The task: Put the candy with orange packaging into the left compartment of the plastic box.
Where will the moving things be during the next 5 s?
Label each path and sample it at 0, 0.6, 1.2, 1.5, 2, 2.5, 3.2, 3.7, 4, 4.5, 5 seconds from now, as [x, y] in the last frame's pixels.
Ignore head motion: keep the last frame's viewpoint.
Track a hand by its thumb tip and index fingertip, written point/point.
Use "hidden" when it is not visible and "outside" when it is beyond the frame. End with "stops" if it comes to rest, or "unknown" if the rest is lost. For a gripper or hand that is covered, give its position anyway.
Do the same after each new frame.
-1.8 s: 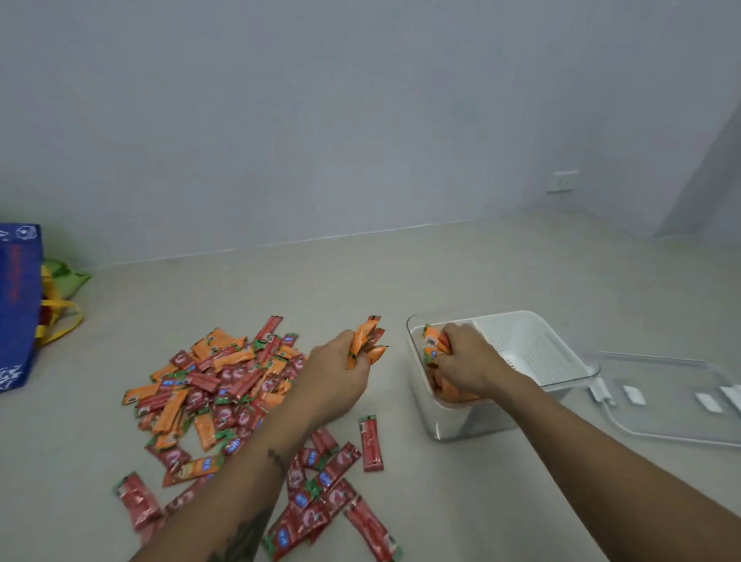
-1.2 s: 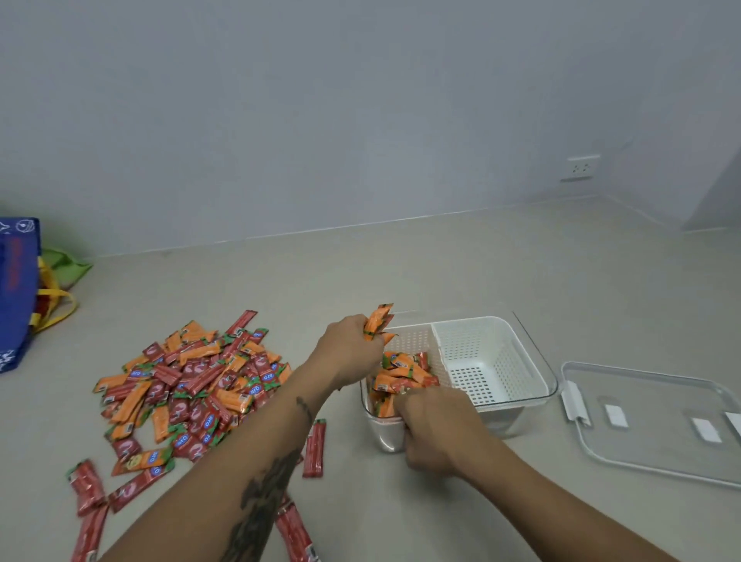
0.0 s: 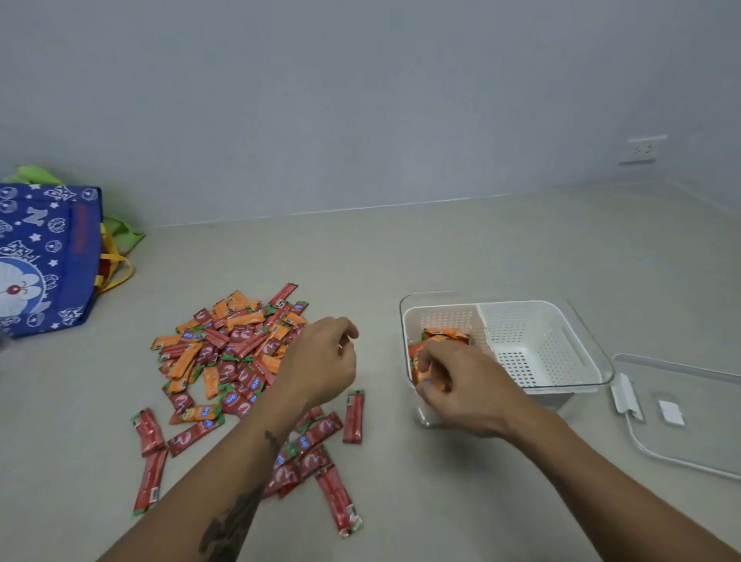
bunch of orange candy packets: hidden hidden hidden [174, 354] [170, 369] [158, 379] [142, 392] [172, 369] [240, 351] [391, 335] [469, 326]
bunch of orange candy packets: hidden hidden [311, 366] [314, 366] [246, 373] [235, 368] [211, 386] [305, 358] [392, 323] [438, 359] [443, 365]
left hand: [348, 339]/[356, 331] [164, 416]/[176, 413] [185, 402]/[187, 401] [179, 358]/[168, 347] [166, 376]/[162, 360] [156, 393]/[151, 374] [118, 408]/[124, 398] [159, 376]/[168, 359] [232, 355]/[233, 346] [384, 333]/[377, 332] [448, 332]/[459, 318]
right hand: [423, 387]/[426, 377] [248, 412]/[242, 402] [263, 384]/[273, 367] [275, 372]/[272, 371] [189, 377]/[207, 370] [182, 371]/[181, 369] [161, 389]/[172, 387] [243, 366]/[240, 367] [346, 337]/[344, 344] [424, 377]/[436, 356] [454, 409]/[451, 382]

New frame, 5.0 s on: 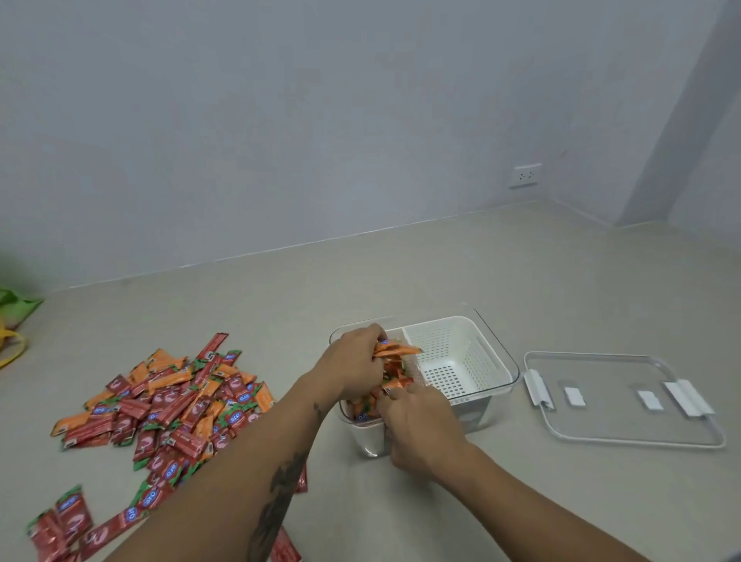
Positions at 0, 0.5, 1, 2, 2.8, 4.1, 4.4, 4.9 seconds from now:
bunch of orange candy packets: [394, 350] [377, 367] hidden hidden hidden hidden hidden hidden
bunch of orange candy packets: hidden hidden hidden [207, 405] [196, 411] [197, 419] [194, 407] [230, 421]
bunch of orange candy packets: hidden hidden hidden [266, 397] [284, 396] [239, 408] [237, 418] [274, 407]
left hand: [376, 359]/[385, 344] [346, 372]/[357, 360] [232, 402]/[251, 391] [203, 420]/[200, 391] [182, 419]/[187, 414] [190, 431]/[186, 418] [192, 417]/[186, 409] [229, 438]/[218, 430]
right hand: [390, 433]/[386, 407] [384, 428]/[383, 414] [295, 410]/[290, 391] [263, 401]/[271, 405] [283, 397]/[283, 404] [237, 416]/[238, 410] [230, 428]/[232, 408] [272, 414]/[276, 414]

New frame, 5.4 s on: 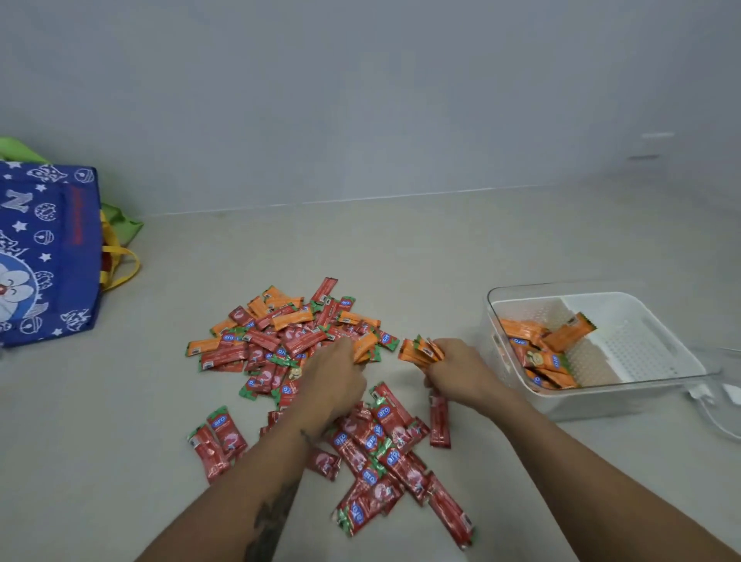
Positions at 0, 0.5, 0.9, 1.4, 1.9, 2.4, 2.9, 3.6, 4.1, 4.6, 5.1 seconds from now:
bunch of orange candy packets: [364, 346] [465, 310] [542, 300] [547, 329] [570, 338] [556, 334] [551, 334] hidden hidden hidden hidden
bunch of orange candy packets: [420, 351] [533, 323] [546, 356] [550, 373] [550, 373] [550, 373] [550, 373] hidden hidden hidden hidden
bunch of orange candy packets: hidden hidden hidden hidden hidden hidden hidden [354, 323] [340, 314] [351, 314] [332, 326]
left hand: [356, 362]/[351, 360] [462, 326]/[455, 330] [540, 320]/[536, 314] [539, 350]/[534, 305] [575, 349]/[577, 334] [538, 330]/[536, 329] [526, 335]/[533, 326] [290, 383]/[304, 375] [309, 349]/[293, 335] [296, 355]/[303, 351] [251, 318]/[256, 317]
right hand: [435, 372]/[427, 371] [559, 346]/[550, 342] [581, 386]/[558, 368] [592, 399]/[576, 381] [588, 401]/[573, 380] [596, 420]/[595, 407] [586, 388]/[564, 366] [383, 360]/[374, 351] [345, 323]/[347, 318] [357, 315]/[353, 317] [336, 332]/[340, 334]

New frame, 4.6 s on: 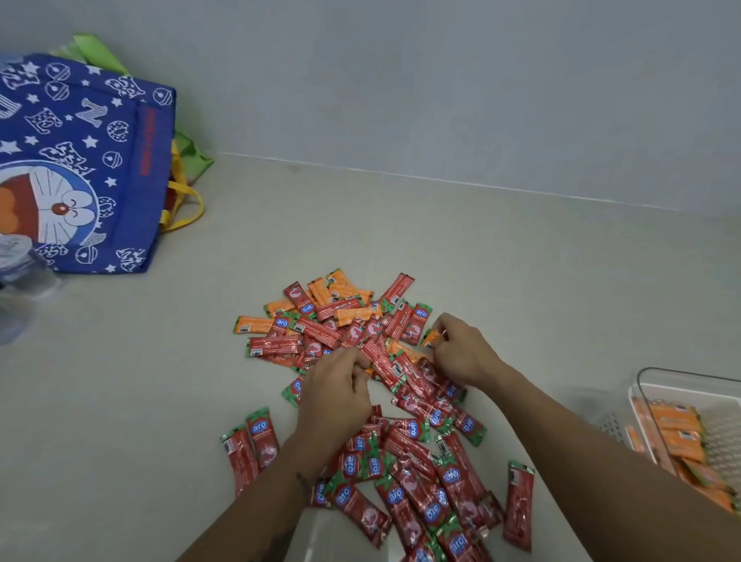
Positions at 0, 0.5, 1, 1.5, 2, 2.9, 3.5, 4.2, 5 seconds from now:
bunch of orange candy packets: hidden hidden [273, 323] [281, 329] [281, 332] [521, 429] outside outside [717, 465]
bunch of orange candy packets: [433, 337] [409, 348] [395, 333] [355, 305] [374, 330] [676, 427] outside [735, 524] [735, 524]
left hand: [359, 371]/[368, 369] [317, 315]/[323, 316] [270, 330]/[264, 319] [279, 328]/[275, 328] [292, 346]/[275, 327] [520, 446]/[523, 434] [727, 455]/[727, 447] [722, 457]/[732, 441] [308, 402]/[324, 396]
right hand: [437, 337]/[432, 338] [409, 352]/[416, 360] [401, 332]/[400, 335] [361, 311]/[361, 309] [376, 338]/[379, 344] [684, 452]/[706, 467] outside/[737, 496] outside [414, 436]/[407, 402]

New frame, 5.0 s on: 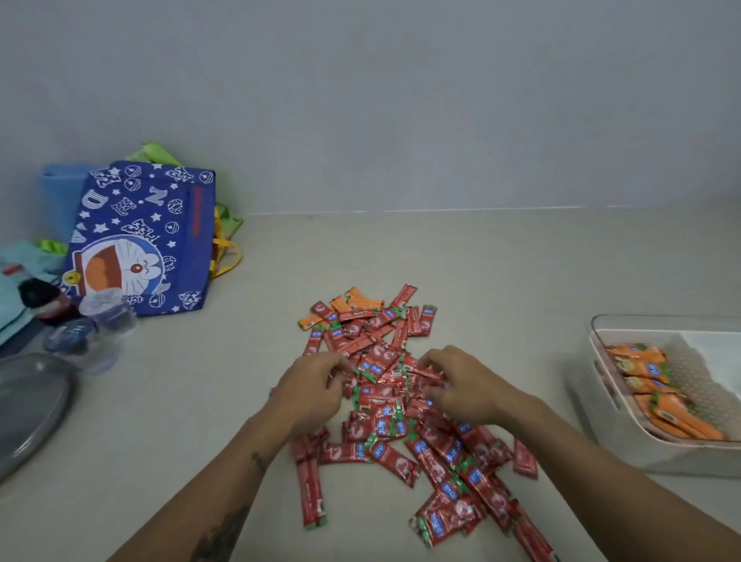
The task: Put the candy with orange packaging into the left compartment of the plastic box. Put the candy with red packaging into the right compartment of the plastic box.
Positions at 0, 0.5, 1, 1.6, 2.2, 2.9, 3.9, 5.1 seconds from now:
bunch of orange candy packets: hidden hidden hidden [324, 309] [332, 319] [319, 332] [546, 360] [700, 370]
bunch of orange candy packets: [359, 301] [359, 301] [359, 301] [353, 303] [339, 286] [377, 297] [661, 398] [680, 412]
left hand: [342, 370]/[353, 367] [343, 339]/[348, 319] [324, 305]/[327, 297] [330, 317]/[315, 308] [329, 327]/[318, 317] [311, 338]/[315, 328] [535, 379]/[523, 373] [571, 391]/[579, 378]
right hand: [424, 387]/[417, 366] [377, 328]/[366, 297] [368, 321]/[364, 326] [357, 314]/[362, 299] [337, 296]/[343, 295] [382, 313]/[380, 310] [687, 409]/[674, 406] [685, 432]/[640, 386]

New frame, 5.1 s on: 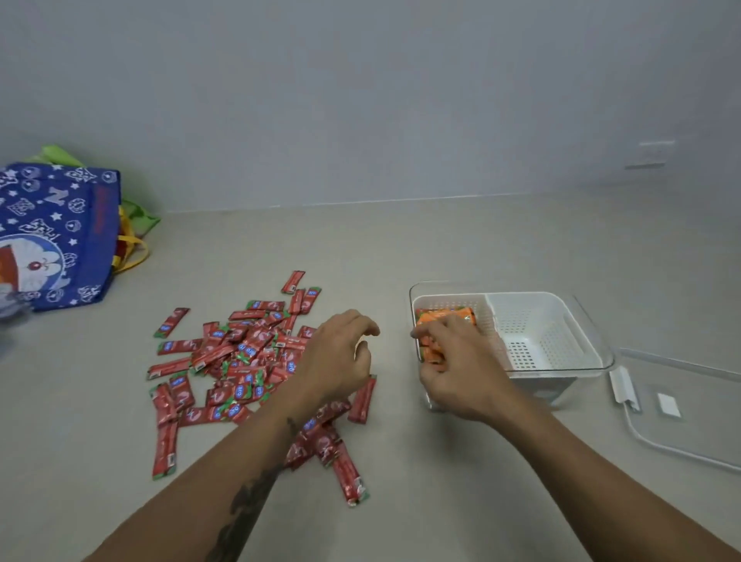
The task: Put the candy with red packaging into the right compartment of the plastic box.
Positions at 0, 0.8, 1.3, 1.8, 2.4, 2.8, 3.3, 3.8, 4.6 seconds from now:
bunch of red candy packets: hidden hidden hidden [247, 399] [249, 446] [248, 464] [287, 478] [357, 359] [489, 319]
bunch of red candy packets: hidden [326, 419] [317, 424] [326, 413] [325, 423] [334, 453] [336, 444] [417, 346] [530, 361]
left hand: [362, 342]/[375, 333] [280, 411]/[281, 402] [268, 434]/[260, 381] [247, 438]/[253, 387] [238, 461]/[254, 435] [244, 464]/[247, 452] [266, 470]/[283, 454] [341, 370]/[346, 364] [484, 325]/[484, 325]
right hand: [426, 364]/[412, 334] [343, 413]/[350, 400] [310, 433]/[323, 400] [323, 423]/[323, 406] [321, 435]/[331, 425] [336, 471]/[351, 443] [343, 466]/[340, 443] [426, 368]/[413, 355] [545, 355]/[524, 341]

